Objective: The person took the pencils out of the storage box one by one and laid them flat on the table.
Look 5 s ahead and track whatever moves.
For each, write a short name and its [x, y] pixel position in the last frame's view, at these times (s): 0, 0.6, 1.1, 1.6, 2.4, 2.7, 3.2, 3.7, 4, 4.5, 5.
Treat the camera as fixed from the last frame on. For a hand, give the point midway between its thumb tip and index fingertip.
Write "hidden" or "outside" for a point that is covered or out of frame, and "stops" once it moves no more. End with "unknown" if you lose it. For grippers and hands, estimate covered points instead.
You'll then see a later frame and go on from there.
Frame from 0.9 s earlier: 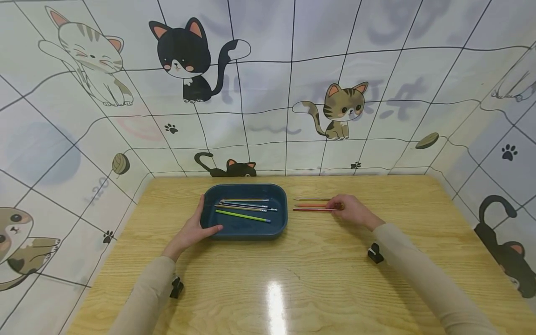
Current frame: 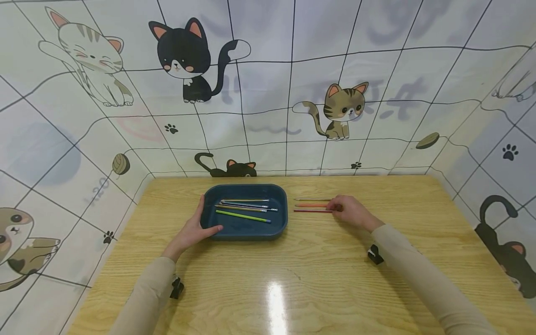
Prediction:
right hand: [333, 213] [334, 212] [335, 205] [331, 201] [306, 199] [300, 197] [291, 196] [275, 198] [268, 203] [258, 209] [249, 213]

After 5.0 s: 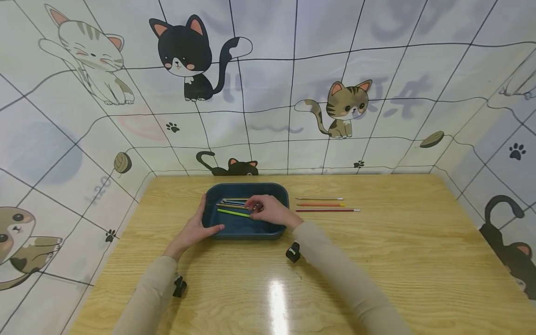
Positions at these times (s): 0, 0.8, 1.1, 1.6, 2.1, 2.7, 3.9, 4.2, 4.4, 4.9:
lime green pencil: [245, 215] [245, 215] [244, 217] [244, 218] [245, 212] [251, 204] [295, 203] [308, 204] [315, 206] [328, 210]
right hand: [251, 212] [249, 216] [249, 217] [247, 218] [248, 213] [255, 207] [304, 206] [316, 207] [323, 208] [335, 211]

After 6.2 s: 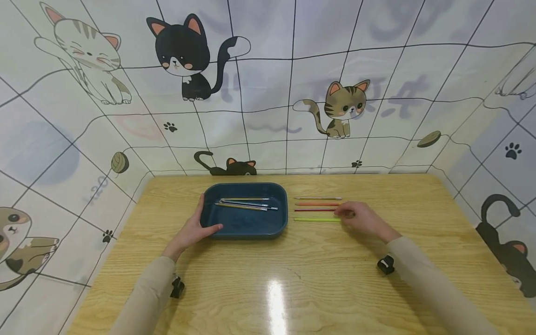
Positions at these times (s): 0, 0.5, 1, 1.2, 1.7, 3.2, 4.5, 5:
right hand: [343, 218] [347, 217] [349, 216] [349, 216] [348, 213] [277, 207] [254, 210] [252, 209]

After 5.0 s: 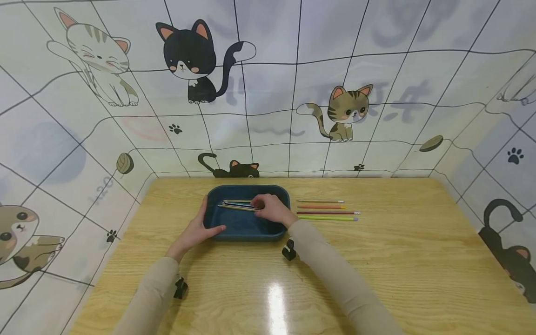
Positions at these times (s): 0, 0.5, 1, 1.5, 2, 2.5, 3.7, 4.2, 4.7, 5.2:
yellow and black striped pencil: [244, 208] [245, 213] [246, 214] [242, 218] [245, 214] [249, 208] [287, 212] [308, 212] [320, 217] [327, 220]
right hand: [255, 211] [255, 216] [256, 217] [255, 218] [253, 217] [260, 212] [302, 215] [322, 215] [335, 220] [341, 221]

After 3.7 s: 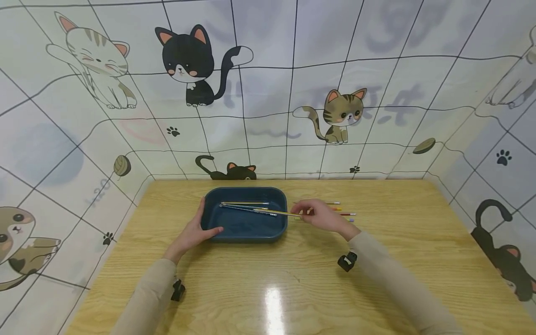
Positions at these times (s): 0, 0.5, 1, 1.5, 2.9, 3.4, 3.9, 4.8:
yellow and black striped pencil: [284, 213] [304, 213] [317, 218] [324, 221] [324, 226] stops
right hand: [299, 216] [318, 216] [331, 221] [337, 222] [337, 226] [333, 225] [338, 226] [324, 219]

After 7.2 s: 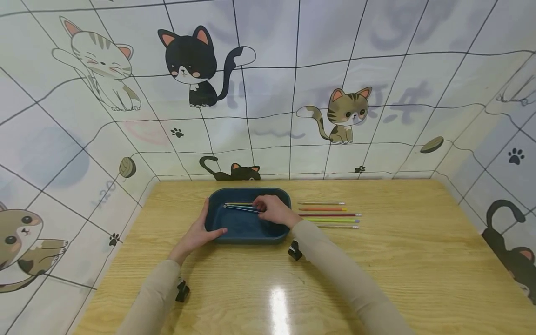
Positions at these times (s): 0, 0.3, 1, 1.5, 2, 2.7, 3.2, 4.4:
blue and silver striped pencil: [252, 210] [252, 210] [252, 216] [250, 212] [254, 205] [275, 204] [297, 212] [333, 230]
right hand: [258, 212] [258, 212] [258, 215] [258, 215] [264, 210] [288, 211] [310, 217] [344, 231]

